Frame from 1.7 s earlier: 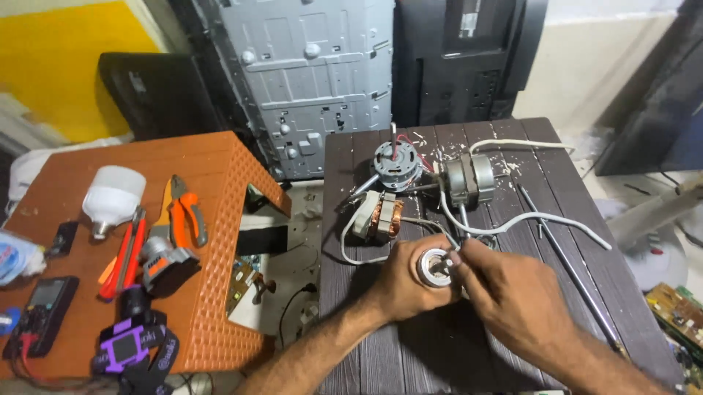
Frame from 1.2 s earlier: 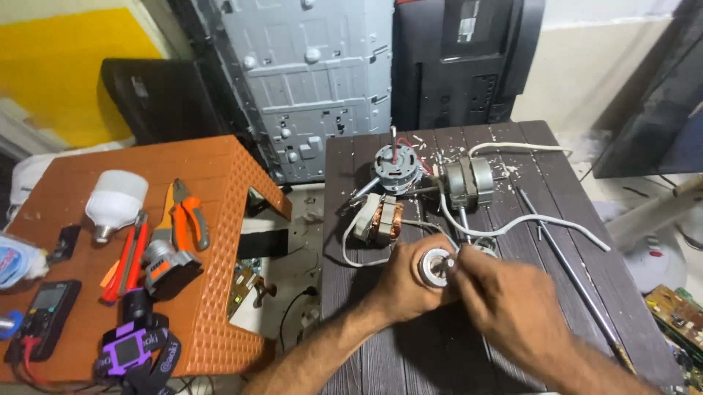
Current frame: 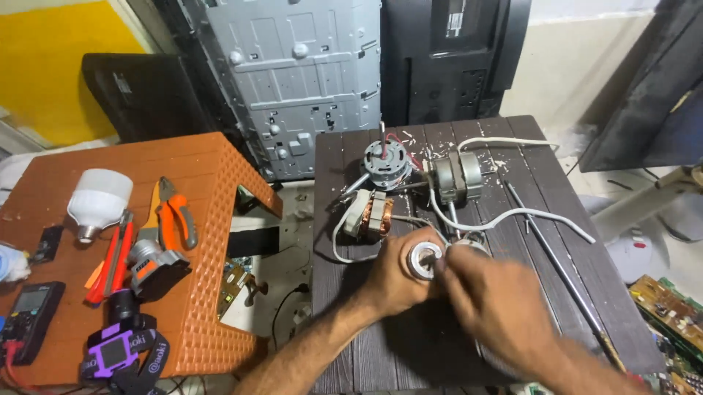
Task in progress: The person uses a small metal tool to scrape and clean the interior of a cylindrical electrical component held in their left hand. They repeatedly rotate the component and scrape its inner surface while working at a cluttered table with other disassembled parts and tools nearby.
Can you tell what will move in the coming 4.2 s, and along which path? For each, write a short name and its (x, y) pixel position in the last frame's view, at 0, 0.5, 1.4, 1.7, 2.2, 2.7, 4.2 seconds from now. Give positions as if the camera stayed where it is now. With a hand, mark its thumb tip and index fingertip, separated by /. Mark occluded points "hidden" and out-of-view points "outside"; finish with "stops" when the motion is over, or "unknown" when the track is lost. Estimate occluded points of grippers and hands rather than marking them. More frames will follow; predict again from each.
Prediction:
small gray sandpaper strip: hidden hidden (436, 267) (438, 263) (441, 255) (443, 251) (453, 245)
left hand: (452, 277)/(440, 266) (456, 275)/(441, 268) (451, 281)/(442, 267) (454, 279)/(439, 265) (445, 283)/(438, 266) (449, 281)/(437, 266) (443, 279)/(435, 250)
right hand: (440, 270)/(459, 283) (471, 235)/(483, 265) (438, 274)/(454, 290) (438, 271)/(447, 290) (442, 259)/(454, 278) (445, 257)/(456, 277) (453, 250)/(480, 279)

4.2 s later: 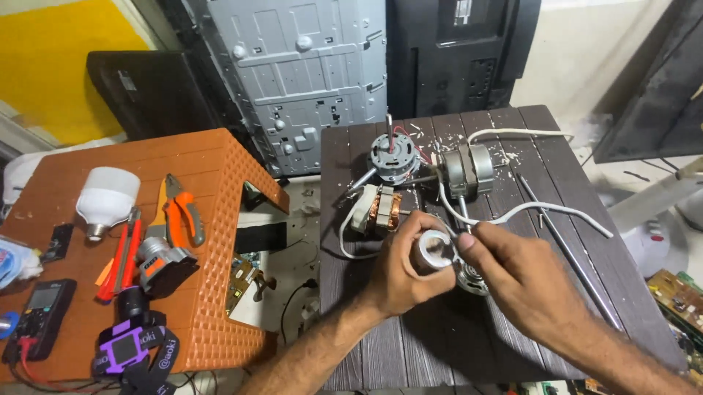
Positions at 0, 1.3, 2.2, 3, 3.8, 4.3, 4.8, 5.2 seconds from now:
cylindrical metal motor rotor with shaft: (433, 251) (427, 258) (427, 253) (427, 253) (425, 248) (434, 258) (424, 250) (421, 240)
small gray sandpaper strip: (462, 237) hidden hidden hidden (484, 223) (488, 240) (484, 264) (476, 256)
left hand: (453, 272)/(444, 243) (460, 278)/(446, 259) (460, 272)/(446, 252) (448, 276)/(441, 259) (456, 269)/(436, 233) (444, 282)/(467, 245) (424, 266)/(442, 249) (433, 261)/(440, 229)
right hand: (463, 242)/(491, 272) (453, 269)/(459, 285) (445, 264)/(463, 276) (445, 255)/(466, 268) (485, 224)/(511, 258) (490, 245)/(522, 275) (481, 268)/(503, 291) (476, 258)/(490, 279)

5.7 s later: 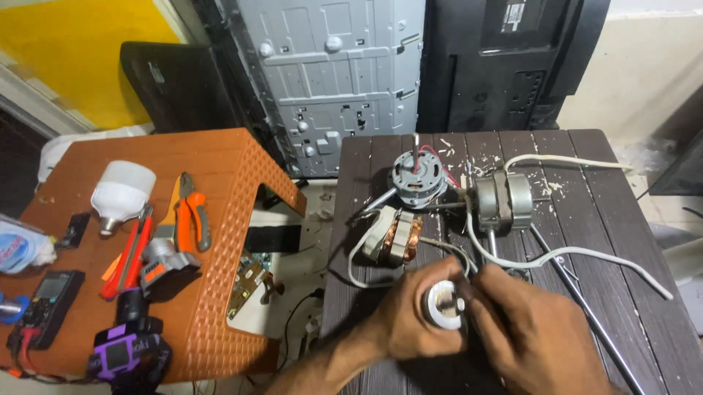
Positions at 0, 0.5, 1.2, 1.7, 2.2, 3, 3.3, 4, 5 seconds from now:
cylindrical metal motor rotor with shaft: (444, 304) (431, 298) (433, 293) (435, 301) (434, 299) (426, 304) (423, 307) (429, 307) (433, 303)
left hand: (459, 335)/(450, 307) (447, 332)/(447, 303) (453, 327)/(455, 288) (453, 336)/(448, 303) (449, 335)/(450, 301) (443, 335)/(431, 312) (444, 340)/(436, 315) (446, 335)/(437, 313) (453, 330)/(443, 313)
right hand: (471, 305)/(483, 307) (469, 296)/(476, 309) (457, 280)/(481, 294) (465, 282)/(491, 295) (472, 296)/(475, 300) (455, 305)/(482, 326) (450, 310)/(466, 324) (450, 292)/(472, 313) (462, 301)/(479, 312)

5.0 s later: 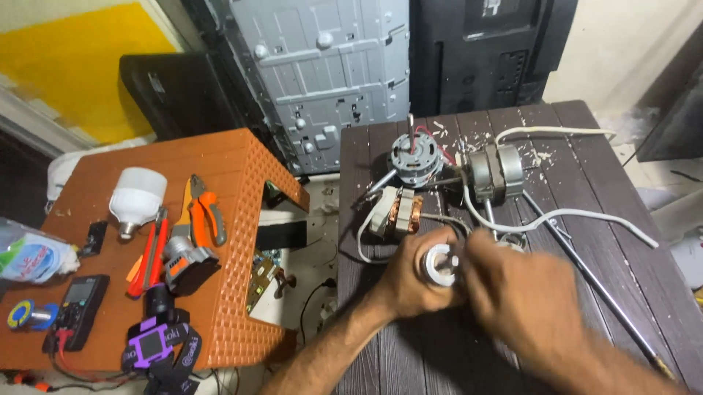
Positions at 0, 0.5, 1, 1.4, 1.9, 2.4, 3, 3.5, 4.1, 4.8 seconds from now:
cylindrical metal motor rotor with shaft: (440, 264) (437, 266) (437, 262) (439, 262) (433, 258) (436, 261) (447, 267) (445, 276) stops
left hand: (461, 287)/(450, 272) (453, 287)/(441, 273) (460, 293)/(450, 270) (453, 289)/(445, 271) (454, 285)/(445, 266) (453, 284)/(452, 263) (466, 292)/(468, 267) (471, 299)/(462, 271) (466, 303)/(460, 271) (462, 305)/(453, 276)
right hand: (468, 261)/(484, 270) (466, 262)/(489, 282) (459, 278)/(470, 283) (461, 255)/(483, 270) (458, 274)/(480, 278) (489, 221)/(505, 252) (495, 260)/(505, 285) (460, 285)/(471, 296) (455, 269)/(468, 276) (461, 269)/(480, 287)

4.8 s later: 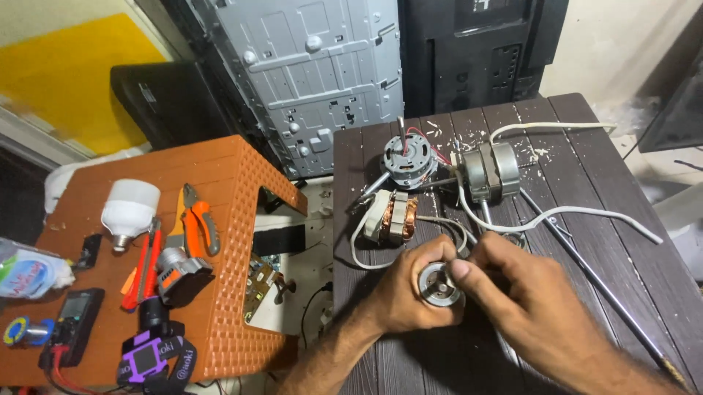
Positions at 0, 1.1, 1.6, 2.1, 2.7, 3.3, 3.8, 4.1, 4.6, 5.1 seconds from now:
cylindrical metal motor rotor with shaft: (439, 284) (431, 273) (447, 282) (452, 287) (433, 274) (433, 272) stops
small gray sandpaper strip: hidden hidden hidden (475, 283) (516, 280) (491, 255) (510, 258) (499, 235) (486, 247) (448, 265)
left hand: (457, 311)/(447, 280) (462, 299)/(451, 267) (470, 312)/(470, 264) (468, 316)/(463, 281) (457, 293)/(451, 271) (455, 295)/(445, 269) (450, 296)/(446, 268) (453, 291)/(447, 269) (453, 295)/(442, 270) (450, 298)/(444, 267)
right hand: (455, 274)/(476, 291) (447, 264)/(459, 276) (451, 254)/(466, 263) (474, 294)/(507, 310) (517, 279)/(522, 286) (497, 265)/(476, 264) (482, 270)/(499, 277) (487, 266)/(501, 266) (492, 271)/(482, 258) (465, 279)/(448, 265)

